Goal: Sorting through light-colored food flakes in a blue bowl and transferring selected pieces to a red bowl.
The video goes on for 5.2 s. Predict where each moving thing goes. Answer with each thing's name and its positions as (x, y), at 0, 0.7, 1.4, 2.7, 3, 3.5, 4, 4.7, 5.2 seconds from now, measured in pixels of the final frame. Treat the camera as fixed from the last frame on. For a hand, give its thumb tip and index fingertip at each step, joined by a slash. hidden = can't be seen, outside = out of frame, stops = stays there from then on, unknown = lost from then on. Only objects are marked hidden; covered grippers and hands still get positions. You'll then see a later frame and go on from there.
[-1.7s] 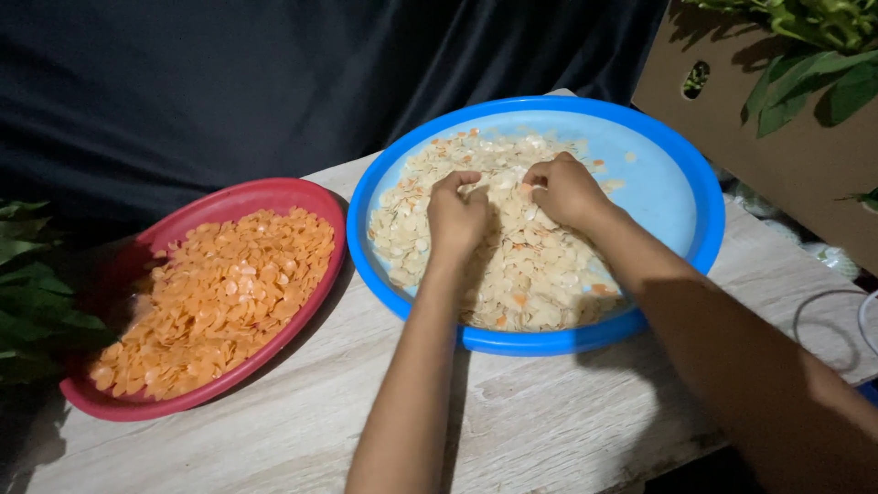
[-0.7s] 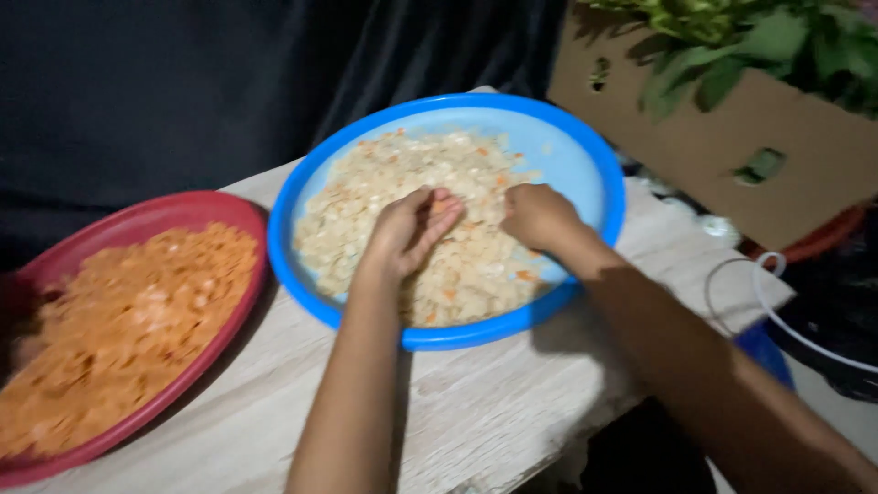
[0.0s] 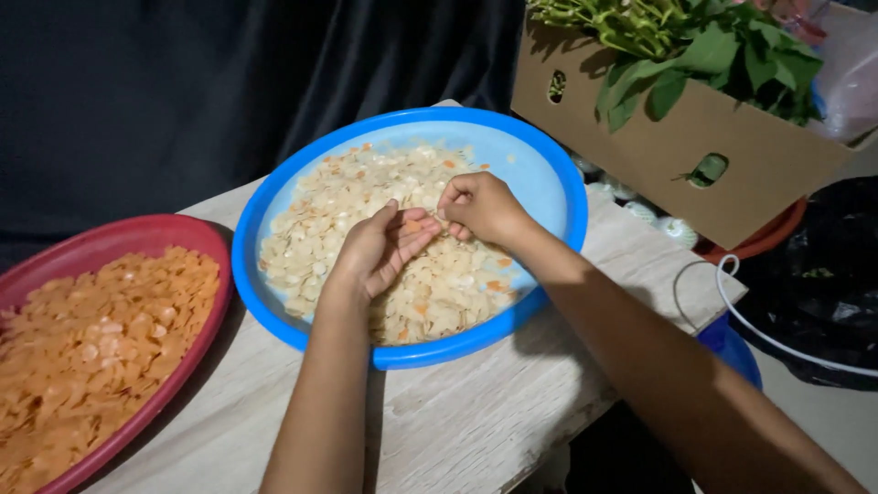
small bunch of orange flakes: (413, 226) (415, 226) (426, 233) (402, 230) (404, 230) (419, 233) (423, 240) (423, 240) (434, 246)
left hand: (397, 202)/(426, 214) (381, 195)/(427, 210) (400, 198)/(442, 221) (387, 206)/(418, 212) (389, 205)/(420, 213) (405, 201)/(442, 217) (413, 209)/(443, 223) (414, 208)/(443, 222) (427, 212)/(457, 232)
right hand: (449, 209)/(442, 212) (506, 251)/(507, 248) (469, 227)/(472, 232) (487, 169)/(480, 164) (484, 169)/(483, 176) (452, 185)/(451, 191) (528, 263)/(533, 252) (533, 262)/(535, 263) (489, 236)/(489, 239)

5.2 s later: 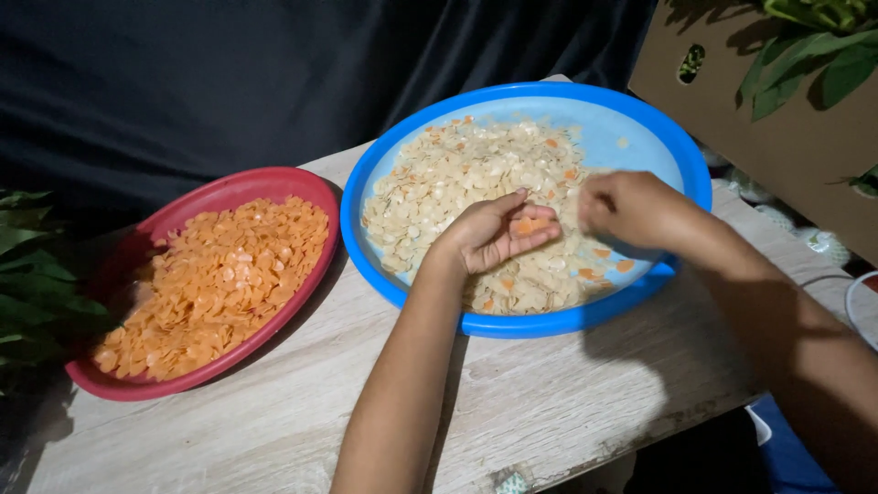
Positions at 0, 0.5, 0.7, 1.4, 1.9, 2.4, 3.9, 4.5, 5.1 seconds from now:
small bunch of orange flakes: (528, 225) (523, 218) (522, 217) (523, 218) (530, 232) (519, 222) (519, 220) (522, 221) (512, 217)
right hand: (589, 222)/(588, 225) (612, 253)/(616, 254) (600, 246)/(606, 250) (616, 257)/(610, 253) (570, 221)/(568, 227) (586, 254)/(590, 263) (582, 274)/(581, 273) (580, 251)/(583, 260) (583, 274)/(589, 281)

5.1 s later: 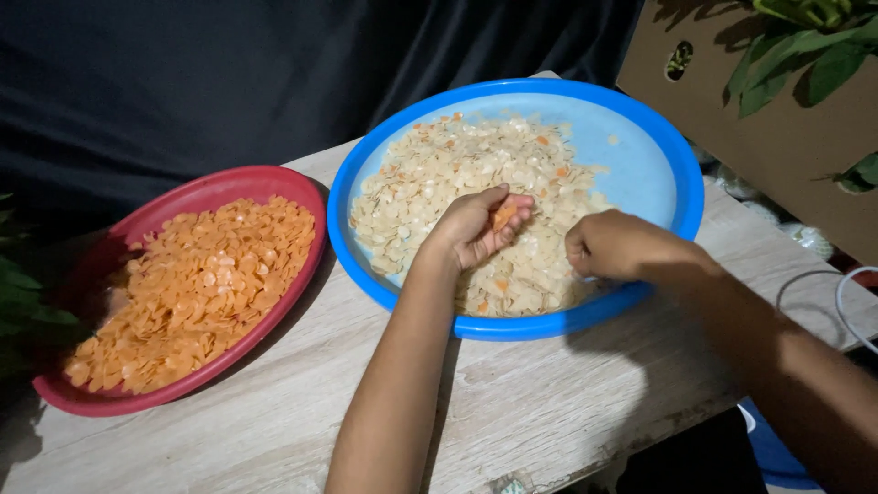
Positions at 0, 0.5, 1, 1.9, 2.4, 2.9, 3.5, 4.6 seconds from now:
small bunch of orange flakes: (503, 214) (505, 212) (504, 211) (501, 209) (487, 209) (475, 198) stops
left hand: (507, 187)/(531, 203) (506, 186)/(531, 200) (507, 185)/(530, 199) (502, 181)/(523, 194) (489, 176)/(514, 191) (477, 168)/(495, 180) stops
right hand: (576, 270)/(582, 278) (585, 263)/(586, 269) (549, 247)/(537, 252) (516, 255)/(523, 267) (525, 140)/(517, 152) (535, 170)/(528, 168) (528, 179)/(512, 166) (511, 179)/(507, 171)

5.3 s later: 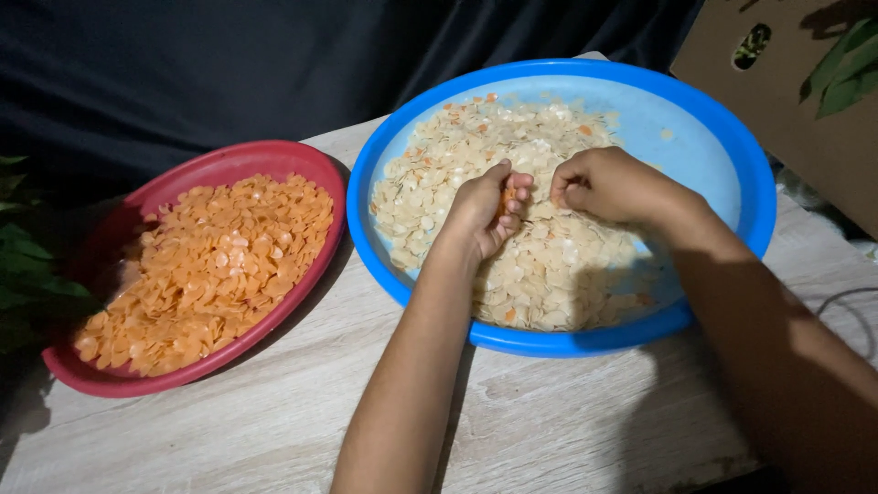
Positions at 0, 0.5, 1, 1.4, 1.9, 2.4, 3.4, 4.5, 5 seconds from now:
small bunch of orange flakes: (508, 198) (508, 200) (489, 188) (492, 183) (491, 189) (501, 204) (492, 187) (468, 177) (452, 200)
left hand: (507, 163)/(531, 181) (508, 166)/(532, 185) (488, 158)/(507, 170) (491, 159)/(509, 170) (491, 157)/(510, 170) (500, 162)/(519, 182) (471, 155)/(508, 163) (443, 158)/(479, 154) (427, 172)/(467, 177)
right hand: (566, 203)/(564, 210) (559, 194)/(550, 193) (518, 304)/(507, 297) (515, 287)/(521, 282) (526, 241)/(514, 257) (534, 184)/(504, 176) (530, 257)/(526, 260) (514, 253)/(515, 259) (510, 256)/(519, 256)

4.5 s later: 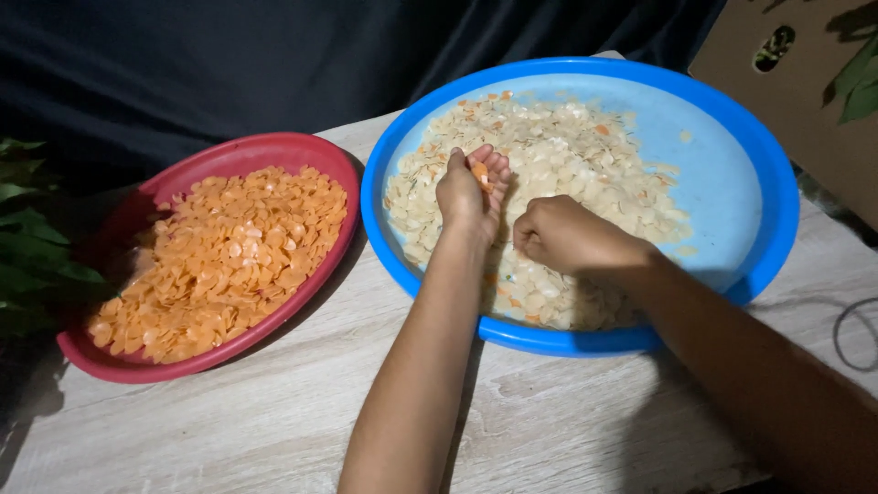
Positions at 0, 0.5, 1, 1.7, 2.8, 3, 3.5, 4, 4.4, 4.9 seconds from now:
small bunch of orange flakes: (480, 174) (464, 196) (479, 236) (450, 217) hidden hidden hidden (475, 233) (483, 236) (461, 222)
left hand: (456, 154)/(492, 151) (439, 167)/(480, 174) (479, 189)/(507, 209) (446, 184)/(474, 193) (467, 187)/(473, 211) (466, 187)/(472, 209) (465, 187)/(473, 208) (481, 192)/(496, 222) (488, 192)/(507, 231) (450, 185)/(496, 205)
right hand: (525, 251)/(526, 257) (521, 253)/(531, 254) (501, 225)/(484, 216) (502, 277)/(504, 276) (504, 278)/(510, 279) (511, 274)/(511, 272) (516, 290)/(521, 286) (511, 248)/(524, 248) (505, 230)/(508, 231) (532, 225)/(510, 219)

